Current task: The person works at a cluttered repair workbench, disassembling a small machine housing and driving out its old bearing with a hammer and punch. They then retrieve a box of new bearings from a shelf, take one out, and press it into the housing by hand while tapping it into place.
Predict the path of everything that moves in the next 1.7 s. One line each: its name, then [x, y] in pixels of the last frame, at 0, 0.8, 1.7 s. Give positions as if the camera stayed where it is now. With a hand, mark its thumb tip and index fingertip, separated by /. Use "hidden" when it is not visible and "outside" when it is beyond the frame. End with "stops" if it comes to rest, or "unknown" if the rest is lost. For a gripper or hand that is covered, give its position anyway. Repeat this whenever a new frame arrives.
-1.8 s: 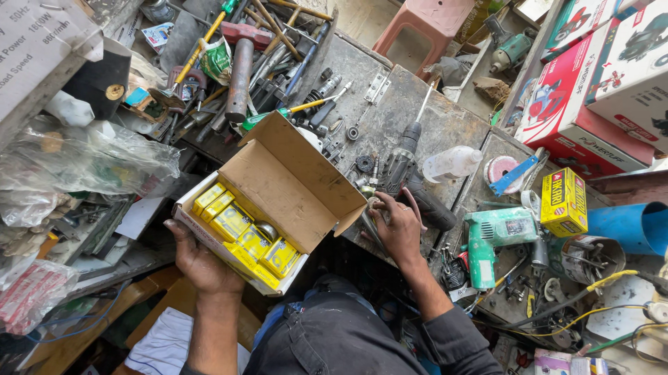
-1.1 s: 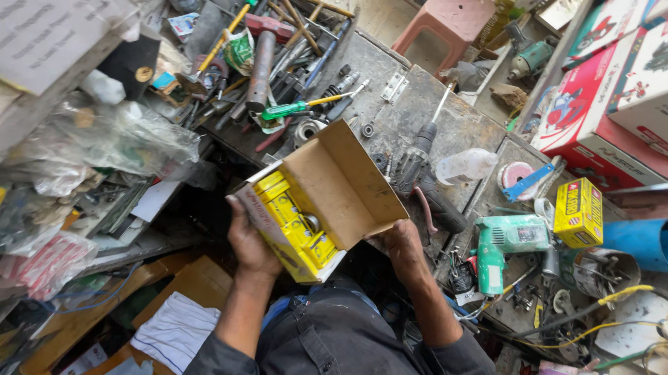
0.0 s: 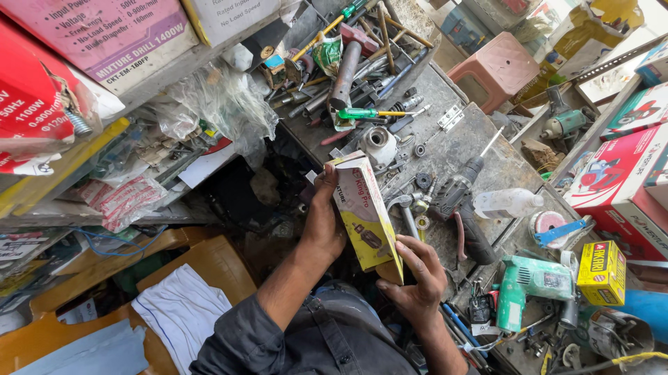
white and yellow cardboard box: [365, 216] [336, 209] outside
left hand: [326, 168]/[349, 167] [273, 177]/[315, 162] outside
right hand: [374, 277]/[398, 241] [361, 257]/[369, 230] outside

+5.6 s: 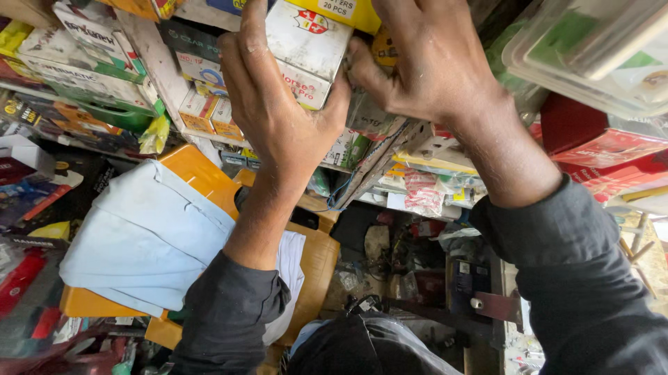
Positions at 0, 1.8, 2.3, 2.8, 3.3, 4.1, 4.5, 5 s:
left hand: [335, 66]/[257, 15] [582, 287]/[604, 261] [574, 343]/[606, 318] [579, 341]/[606, 315] outside outside outside outside
right hand: [365, 45]/[370, 1] outside outside outside outside outside outside outside

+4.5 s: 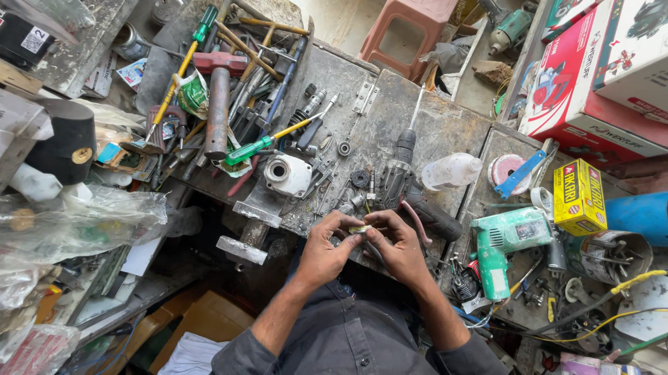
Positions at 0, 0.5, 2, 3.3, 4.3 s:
new steel ball bearing: [358, 229] [353, 223] [341, 205] [363, 236] [388, 218]
small clear yellowish plastic wrapper: [358, 229] [353, 223] [344, 208] [362, 235] [316, 199]
left hand: [360, 236]/[361, 225] [353, 230]/[354, 217] [337, 193]/[340, 192] [359, 237]/[358, 233] [312, 205]/[309, 190]
right hand: [370, 234]/[368, 224] [368, 223]/[365, 222] [372, 246]/[372, 242] [371, 245]/[369, 231] [393, 226]/[389, 214]

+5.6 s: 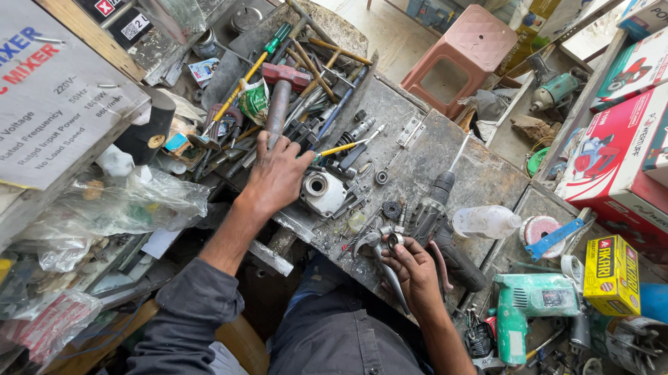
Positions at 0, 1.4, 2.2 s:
new steel ball bearing: [395, 240] [338, 188] [318, 182]
green-handled screwdriver with yellow shaft: [316, 155] [296, 126] [286, 127]
left hand: [296, 169]/[307, 159] [295, 135]/[290, 111] [322, 210]/[313, 171]
right hand: [399, 248]/[391, 240] [331, 203]/[337, 191] [318, 193]/[322, 180]

